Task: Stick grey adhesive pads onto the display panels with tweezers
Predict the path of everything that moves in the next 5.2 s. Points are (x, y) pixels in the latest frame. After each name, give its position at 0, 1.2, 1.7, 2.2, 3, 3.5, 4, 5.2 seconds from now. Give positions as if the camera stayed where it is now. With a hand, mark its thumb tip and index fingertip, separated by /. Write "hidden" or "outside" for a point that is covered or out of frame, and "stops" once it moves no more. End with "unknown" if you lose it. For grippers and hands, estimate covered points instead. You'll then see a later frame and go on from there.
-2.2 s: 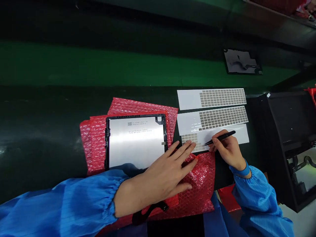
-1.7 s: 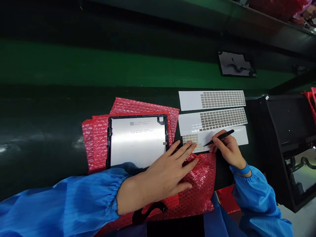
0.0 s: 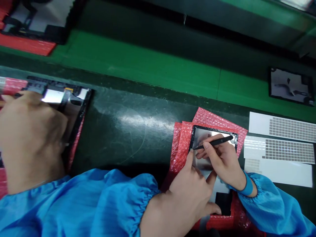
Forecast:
black tweezers: (214, 143) (262, 161) (261, 159) (268, 159) (245, 179) (305, 186) (251, 166) (287, 157)
display panel with flex cable: (212, 168) (200, 160) (191, 59) (177, 53) stops
display panel with flex cable: (291, 86) (291, 86) (291, 86) (291, 86) (276, 56) (254, 13) (192, 165) (204, 169)
red bubble wrap bag: (207, 172) (197, 167) (190, 70) (173, 62) stops
red bubble wrap bag: (239, 216) (239, 216) (239, 216) (239, 216) (225, 200) (235, 185) (206, 176) (203, 173)
left hand: (219, 214)/(208, 170) (208, 142)/(194, 123) (207, 17)/(197, 16) (241, 77)/(234, 73) unknown
right hand: (203, 143)/(203, 144) (262, 159)/(256, 157) (264, 158)/(250, 152) (270, 160)/(256, 155) (240, 178)/(240, 180) (294, 181)/(290, 175) (237, 168)/(239, 162) (287, 155)/(275, 153)

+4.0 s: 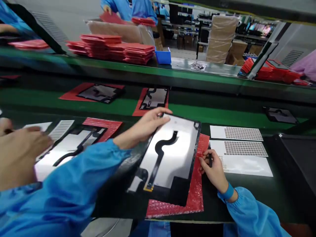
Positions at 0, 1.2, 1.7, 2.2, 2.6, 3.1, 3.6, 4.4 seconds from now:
black tweezers: (210, 155) (236, 148) (237, 147) (210, 145) (208, 149) (208, 149) (235, 150) (242, 166)
display panel with flex cable: (169, 158) (179, 163) stops
left hand: (171, 117)/(170, 113) (209, 179)/(214, 161) (214, 184)/(215, 161) (197, 177)/(197, 165) (192, 176)/(195, 163) (192, 174)/(195, 161) (195, 171)/(197, 161) (220, 200)/(223, 174)
right hand: (200, 157)/(204, 156) (233, 145)/(232, 149) (234, 144)/(234, 148) (205, 142)/(205, 147) (203, 147)/(204, 151) (203, 147)/(203, 152) (231, 149)/(229, 152) (235, 164)/(234, 168)

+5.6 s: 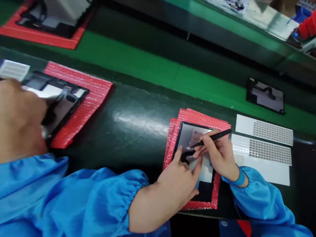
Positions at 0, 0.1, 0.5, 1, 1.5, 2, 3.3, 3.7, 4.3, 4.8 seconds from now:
black tweezers: (211, 138) (200, 135) (197, 135) (196, 134) (244, 142) (254, 155) (263, 156) (280, 153) (277, 141) (276, 125)
display panel with flex cable: (195, 161) (195, 161) (195, 161) (195, 161) (195, 161) (203, 168) (176, 52) stops
display panel with flex cable: (266, 96) (266, 96) (266, 96) (266, 96) (266, 96) (266, 96) (232, 82) (201, 134) (201, 156) (201, 156)
red bubble wrap bag: (196, 161) (196, 161) (196, 161) (196, 161) (196, 161) (202, 170) (173, 53) stops
left hand: (195, 192)/(200, 158) (197, 187)/(200, 160) (144, 153)/(159, 152) (197, 179)/(199, 161) (176, 150)/(169, 153) (192, 146)/(188, 139) (230, 72)/(223, 73) (213, 162)/(202, 143) unknown
right hand: (204, 136)/(202, 140) (192, 133)/(191, 137) (188, 133)/(188, 136) (186, 133)/(186, 136) (237, 138)/(232, 141) (253, 151)/(244, 151) (267, 154)/(251, 150) (284, 151)/(267, 146) (277, 137)/(266, 137) (274, 122)/(266, 124)

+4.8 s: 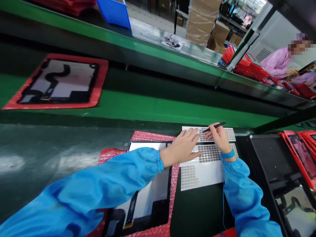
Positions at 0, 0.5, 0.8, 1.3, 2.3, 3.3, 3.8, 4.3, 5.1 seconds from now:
black tweezers: (214, 127) (211, 125) (211, 124) (213, 140) (186, 159) (213, 173) (211, 173) (214, 171) (146, 154)
left hand: (202, 155)/(199, 136) (199, 156)/(197, 136) (199, 156)/(197, 137) (185, 162)/(181, 162) (165, 194)/(171, 172) (180, 203)/(184, 181) (183, 221)/(189, 189) (185, 228)/(189, 193) (141, 218)/(153, 183)
right hand: (209, 126)/(209, 128) (208, 122)/(207, 125) (207, 122)/(207, 126) (209, 135)/(207, 139) (179, 157)/(180, 160) (206, 172)/(204, 175) (204, 173)/(202, 175) (209, 167)/(208, 171) (134, 153)/(139, 156)

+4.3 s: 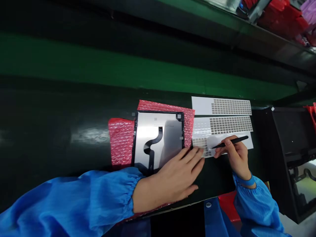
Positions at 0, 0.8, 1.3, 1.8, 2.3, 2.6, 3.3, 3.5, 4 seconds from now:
black tweezers: (231, 142) (157, 123) (157, 123) (165, 121) (194, 132) (219, 130) (228, 117) (227, 114) (226, 113)
display panel with flex cable: (158, 148) (158, 148) (158, 148) (158, 148) (159, 156) (164, 125) (176, 52) stops
red bubble wrap bag: (161, 151) (161, 151) (161, 151) (161, 151) (154, 158) (161, 127) (175, 53) stops
left hand: (201, 187)/(203, 160) (160, 178)/(167, 151) (159, 181)/(163, 154) (150, 162)/(148, 152) (138, 133)/(133, 139) unknown
right hand: (225, 139)/(223, 143) (145, 121)/(150, 125) (145, 122)/(149, 125) (156, 117)/(160, 122) (189, 129)/(186, 133) (217, 124)/(209, 126) (224, 115)/(221, 117) (222, 113)/(219, 115) (221, 112)/(218, 114)

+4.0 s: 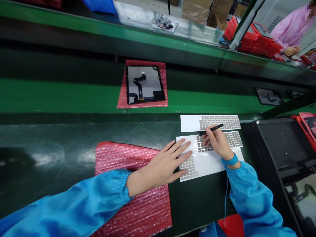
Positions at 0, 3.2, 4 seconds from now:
black tweezers: (212, 130) hidden (184, 134)
display panel with flex cable: (269, 97) (200, 174) (146, 160)
left hand: (186, 171)/(192, 154) (184, 231)/(170, 172) (162, 177)/(166, 160)

